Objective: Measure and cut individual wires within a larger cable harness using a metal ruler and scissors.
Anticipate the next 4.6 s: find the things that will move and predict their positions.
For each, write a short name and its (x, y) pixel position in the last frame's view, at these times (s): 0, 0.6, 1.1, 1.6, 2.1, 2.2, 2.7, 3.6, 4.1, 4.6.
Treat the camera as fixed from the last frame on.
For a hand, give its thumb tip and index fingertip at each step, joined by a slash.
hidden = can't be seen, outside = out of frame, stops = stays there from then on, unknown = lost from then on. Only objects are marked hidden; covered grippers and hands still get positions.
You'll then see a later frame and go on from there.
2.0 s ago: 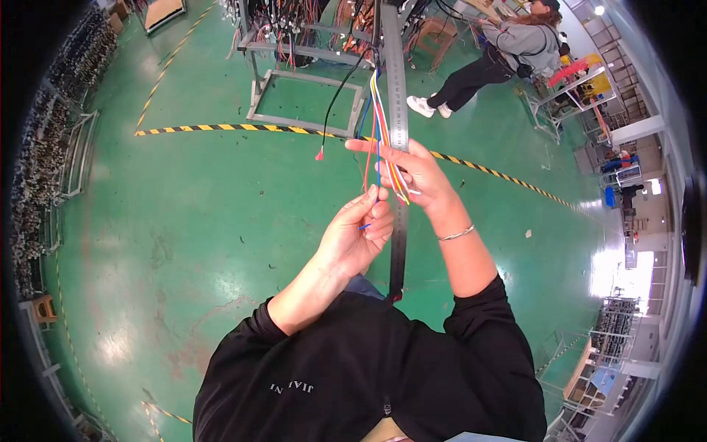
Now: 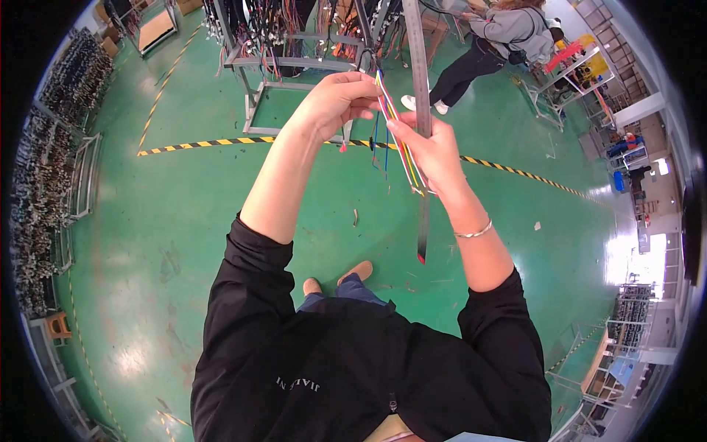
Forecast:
long steel ruler: (423, 116) (411, 100) (406, 105) (402, 135) (393, 154) (391, 162) (400, 180) (405, 190) stops
black cable harness with multicolored wires: (387, 105) (383, 101) (369, 99) (369, 116) (370, 125) (368, 130) (376, 139) stops
left hand: (377, 85)/(379, 89) (376, 87)/(378, 93) (360, 108)/(367, 114) (370, 114)/(371, 121) (372, 123)/(374, 128) (372, 123)/(375, 127) (377, 121)/(383, 123) (378, 105)/(382, 111) (371, 84)/(377, 94) (364, 82)/(371, 96)
right hand: (394, 124)/(394, 124) (387, 105)/(390, 113) (388, 112)/(390, 113) (374, 137)/(372, 144) (367, 154)/(358, 159) (367, 161)/(356, 165) (374, 177)/(366, 183) (372, 201)/(369, 198) (370, 205)/(369, 202) (379, 209)/(373, 207)

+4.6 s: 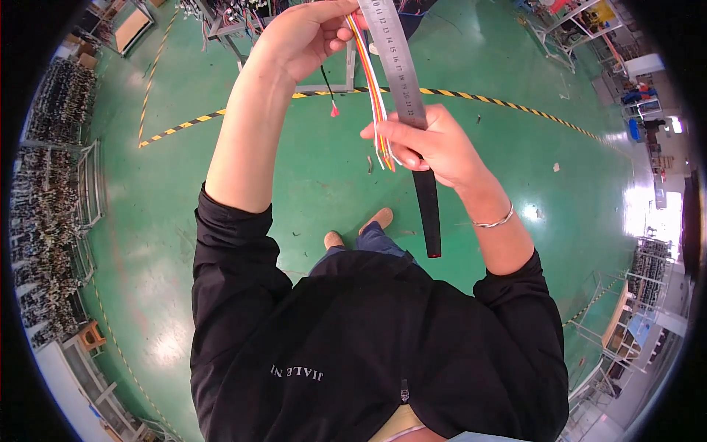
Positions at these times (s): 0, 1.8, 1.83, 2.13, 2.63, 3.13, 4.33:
long steel ruler: (411, 113) (414, 83) (415, 84) (426, 76) (424, 92) (443, 79) (399, 31)
black cable harness with multicolored wires: (366, 61) (364, 42) (364, 44) (364, 39) (362, 42) (353, 36) (362, 1)
left hand: (346, 3)/(356, 15) (361, 4)/(370, 16) (362, 6)/(371, 17) (359, 1)/(369, 12) (356, 1)/(367, 14) (348, 7)/(359, 17) outside/(352, 2)
right hand: (382, 136)/(376, 135) (389, 120)/(389, 120) (388, 121)/(388, 121) (393, 110)/(388, 113) (389, 116)/(387, 120) (411, 100)/(409, 103) (396, 45)/(398, 62)

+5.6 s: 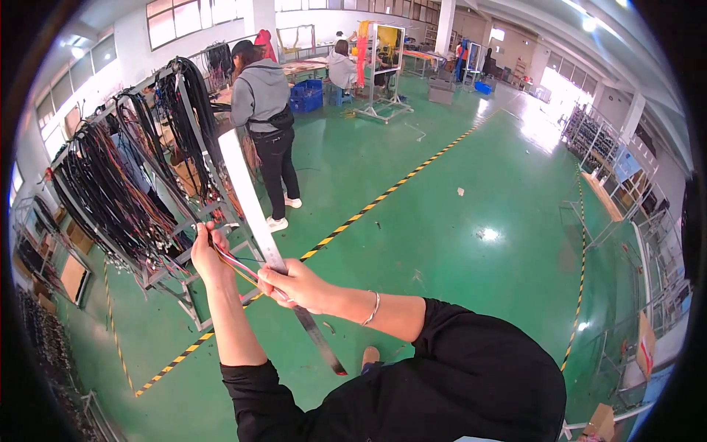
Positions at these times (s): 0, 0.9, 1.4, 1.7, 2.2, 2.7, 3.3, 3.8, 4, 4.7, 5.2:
long steel ruler: (271, 254) (295, 259) (286, 271) (274, 286) (237, 237) (220, 244) (246, 275) (238, 292) (239, 294) (238, 296) (241, 299)
black cable harness with multicolored wires: (223, 254) (240, 258) (238, 267) (241, 269) (226, 268) (225, 277) (240, 299) (229, 315) stops
left hand: (198, 224)/(211, 225) (224, 264)/(232, 254) (222, 254)/(236, 253) (229, 253)/(243, 254) (223, 264)/(233, 264) (224, 278)/(233, 276) (264, 331)/(278, 331) (261, 358)/(275, 360) (266, 359)/(278, 363) (269, 362)/(279, 360) (272, 364)/(279, 360)
right hand: (261, 272)/(271, 291) (280, 274)/(279, 288) (279, 306)/(279, 314) (276, 315)/(274, 319) (223, 243)/(223, 254) (206, 261)/(213, 268) (219, 277)/(222, 283) (205, 282)/(209, 291) stops

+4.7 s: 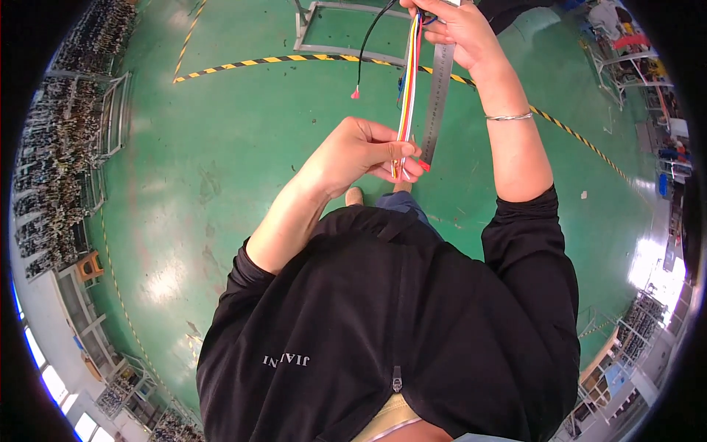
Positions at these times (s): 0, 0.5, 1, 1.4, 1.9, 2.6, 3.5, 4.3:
long steel ruler: (444, 46) (443, 52) (465, 48) (473, 142) (427, 170) (431, 164) (423, 167) (430, 186)
black cable harness with multicolored wires: (414, 53) (417, 55) (412, 54) (401, 56) (398, 57) (394, 53) (382, 51) (385, 64)
left hand: (410, 144)/(417, 151) (415, 150)/(420, 152) (416, 154)/(424, 156) (409, 157)/(417, 162) (402, 169)/(411, 169) (398, 172)/(408, 172) (405, 161)/(402, 164) (408, 156)/(409, 160)
right hand: outside/(408, 5) outside/(409, 9) outside (479, 149)/(468, 126) (437, 183)/(420, 165) (433, 177)/(430, 150) (430, 170)/(413, 155) (441, 155)/(409, 148)

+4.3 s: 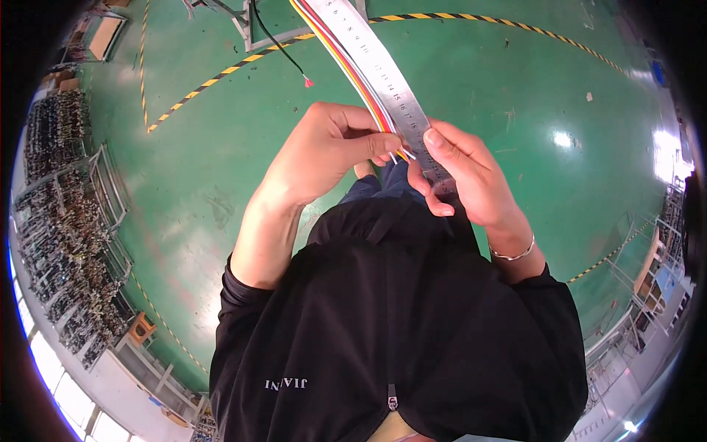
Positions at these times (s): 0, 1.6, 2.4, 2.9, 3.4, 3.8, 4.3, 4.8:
long steel ruler: (433, 166) (544, 17) (571, 24) (560, 102) (560, 107) (582, 106) (590, 127) (589, 144)
black cable harness with multicolored wires: (326, 39) outside outside outside outside outside (533, 8) (565, 22)
left hand: (396, 137)/(399, 139) outside outside outside outside outside outside outside
right hand: (435, 126)/(395, 126) (508, 14)/(485, 23) (556, 59)/(531, 52) (557, 130)/(529, 129) (559, 144)/(530, 155) (558, 140)/(530, 149) (560, 147)/(545, 163) (570, 186)/(550, 184)

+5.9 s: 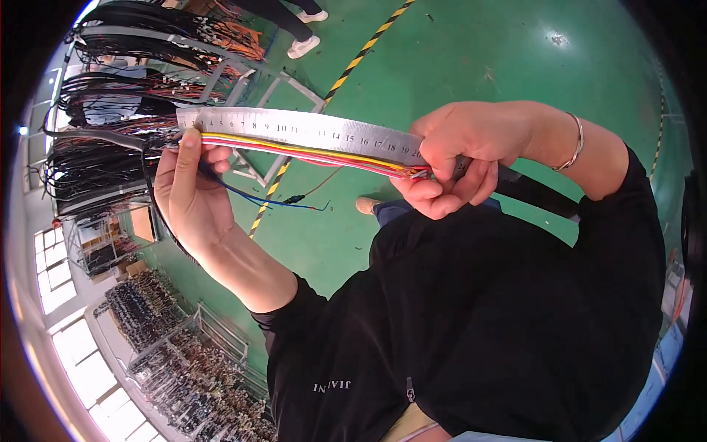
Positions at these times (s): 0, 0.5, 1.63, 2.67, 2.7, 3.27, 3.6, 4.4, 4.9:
long steel ruler: (403, 149) (402, 143) (398, 143) (391, 143) (390, 143) (376, 144) (375, 165) (382, 171) (391, 182)
black cable harness with multicolored wires: (243, 143) (240, 139) (227, 144) (225, 142) (224, 142) (231, 143) (241, 143) (253, 142) (254, 132)
left hand: (185, 137)/(193, 128) (183, 136)/(192, 128) (172, 144)/(180, 132) (175, 142)/(186, 131) (174, 142)/(186, 132) (183, 140)/(195, 137) (195, 133)/(205, 130) (208, 126)/(216, 125) (206, 116)/(214, 119)
right hand: (450, 180)/(449, 190) (433, 178)/(459, 175) (443, 187)/(436, 224) (444, 191)/(431, 225) (442, 191)/(430, 224) (407, 178)/(396, 207) (301, 91)/(287, 167) (267, 131)/(270, 184) (345, 161)/(338, 178)

